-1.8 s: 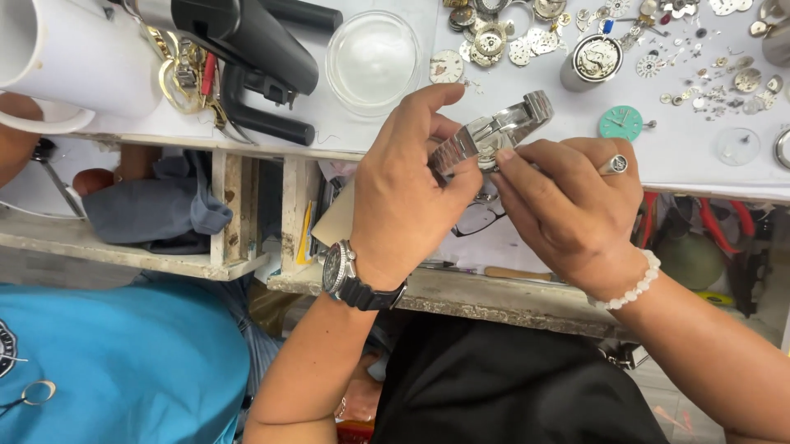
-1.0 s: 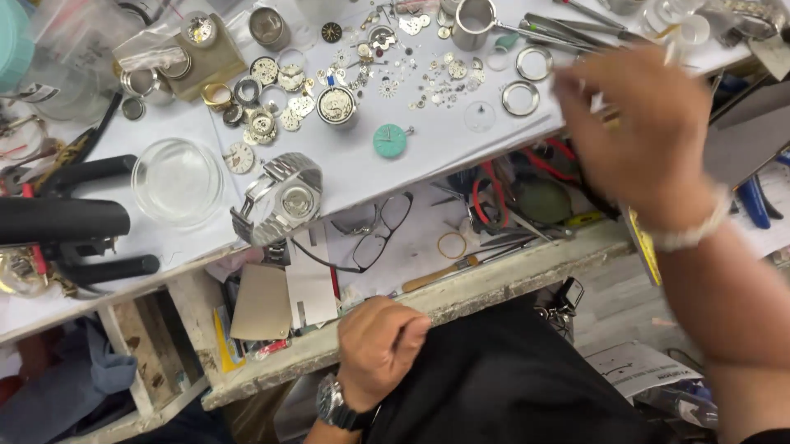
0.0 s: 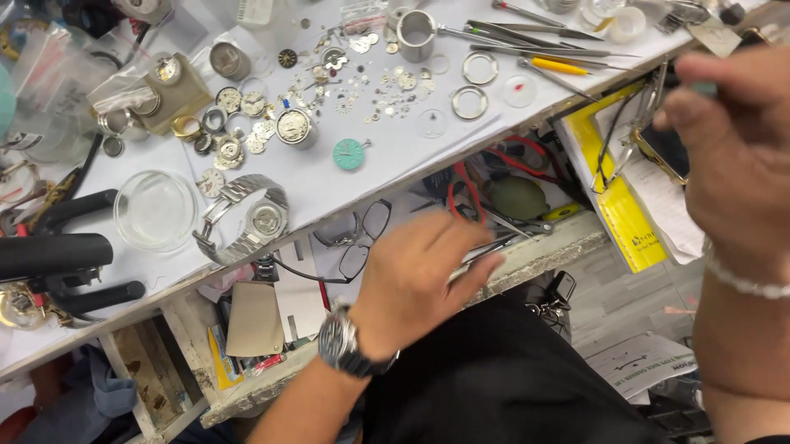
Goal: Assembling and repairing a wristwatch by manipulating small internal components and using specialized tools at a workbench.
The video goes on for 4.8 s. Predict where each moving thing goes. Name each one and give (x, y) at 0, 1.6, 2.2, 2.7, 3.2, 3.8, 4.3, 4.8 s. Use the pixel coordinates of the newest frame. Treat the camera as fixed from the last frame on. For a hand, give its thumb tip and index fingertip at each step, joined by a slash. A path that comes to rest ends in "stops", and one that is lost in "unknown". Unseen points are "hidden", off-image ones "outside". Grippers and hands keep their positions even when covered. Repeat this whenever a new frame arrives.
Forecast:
small lump of turquoise putty: (704, 89) hidden (402, 290) (413, 299) (409, 314) (402, 320) hidden hidden
slim steel tweezers: (484, 250) hidden (366, 322) (377, 323) (373, 334) (366, 345) (277, 390) (354, 372)
left hand: (501, 252)/(483, 244) (468, 250)/(463, 219) (373, 322)/(369, 312) (380, 318)/(379, 320) (383, 325)/(382, 328) (384, 333)/(381, 330) (287, 380)/(287, 368) (367, 367)/(348, 338)
right hand: (680, 89)/(696, 63) (621, 203)/(618, 195) (409, 296)/(400, 283) (418, 302)/(412, 289) (411, 317)/(407, 305) (402, 326)/(398, 312) (556, 209)/(533, 209) (425, 259)/(427, 271)

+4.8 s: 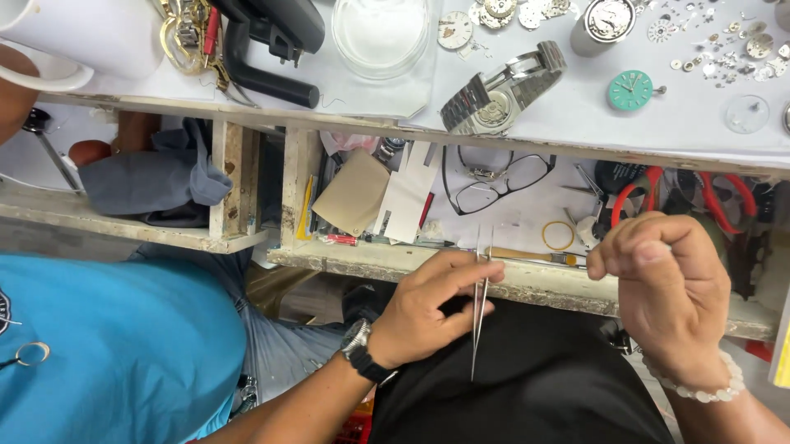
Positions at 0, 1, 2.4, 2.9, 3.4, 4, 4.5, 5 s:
steel wristwatch with metal bracelet: (500, 92) (500, 92) (514, 74) (514, 76) stops
small lump of turquoise putty: hidden (666, 130) hidden (574, 115) hidden hidden (622, 214) (702, 250)
slim steel tweezers: (479, 302) (325, 140) (386, 91) (331, 139) (436, 248) (439, 250) (494, 240) (497, 237)
left hand: (489, 304)/(498, 268) (365, 112)/(354, 101) (456, 72)/(445, 71) (404, 102)/(392, 85) (480, 237)/(471, 224) (477, 239)/(465, 223) (524, 247)/(509, 238) (503, 247)/(514, 231)
right hand: (646, 244)/(635, 257) (611, 134)/(666, 90) (542, 77)/(525, 70) (589, 109)/(592, 102) (554, 77)/(549, 72) (543, 88)/(549, 98) (623, 238)/(624, 218) (713, 263)/(716, 249)

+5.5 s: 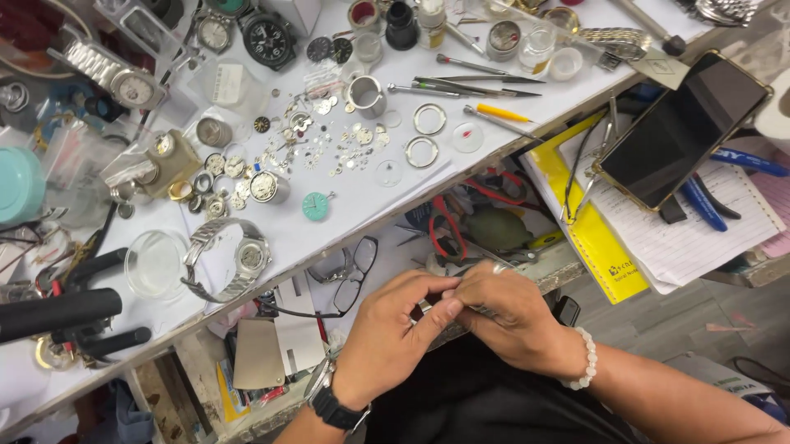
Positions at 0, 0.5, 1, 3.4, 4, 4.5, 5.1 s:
small lump of turquoise putty: (443, 297) (437, 336) (390, 340) hidden hidden hidden (554, 236)
slim steel tweezers: (376, 316) (391, 308) stops
steel tweezers with black tips: (491, 79) (491, 79) (491, 79) (491, 79) (491, 79) (491, 79) (491, 196)
left hand: (455, 303)/(461, 285) (439, 344)/(451, 357) (361, 365)/(372, 381) unknown
right hand: (447, 308)/(455, 308) (444, 341)/(438, 330) (409, 318)/(412, 315) (433, 284)/(421, 276) (435, 305)/(440, 296) (444, 292)/(437, 273) (544, 254)/(550, 228)

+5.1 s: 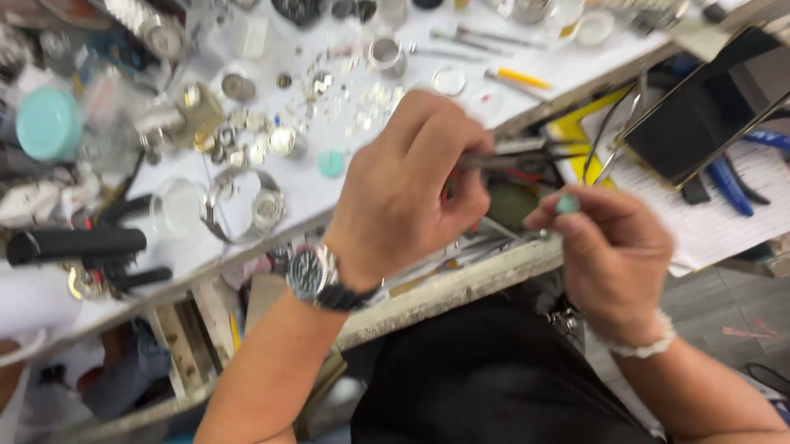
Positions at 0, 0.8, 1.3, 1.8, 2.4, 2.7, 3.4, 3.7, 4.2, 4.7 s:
small lump of turquoise putty: (567, 203) (435, 278) (408, 307) (407, 264) (406, 216) (401, 260) (378, 223) (340, 209) (307, 184) hidden
steel tweezers with black tips: (506, 158) (402, 289) (400, 311) (365, 335) (251, 343) (242, 335) (204, 252) (219, 251) (230, 238) (229, 235)
left hand: (464, 159)/(476, 147) (353, 310)/(371, 297) (359, 322)/(366, 313) (317, 396)/(314, 339) (243, 344)/(257, 323) (228, 338)/(239, 322) (203, 249)/(195, 236) (216, 242)/(209, 230) (211, 236)/(213, 233) (209, 234)/(215, 231)
right hand: (555, 221)/(564, 195) (433, 293)/(432, 267) (412, 318)/(407, 301) (405, 304)/(407, 297) (405, 224)/(415, 219) (391, 251)/(416, 262) (379, 227)/(383, 214) (343, 210)/(340, 200) (313, 178)/(307, 175) (303, 177)/(310, 172)

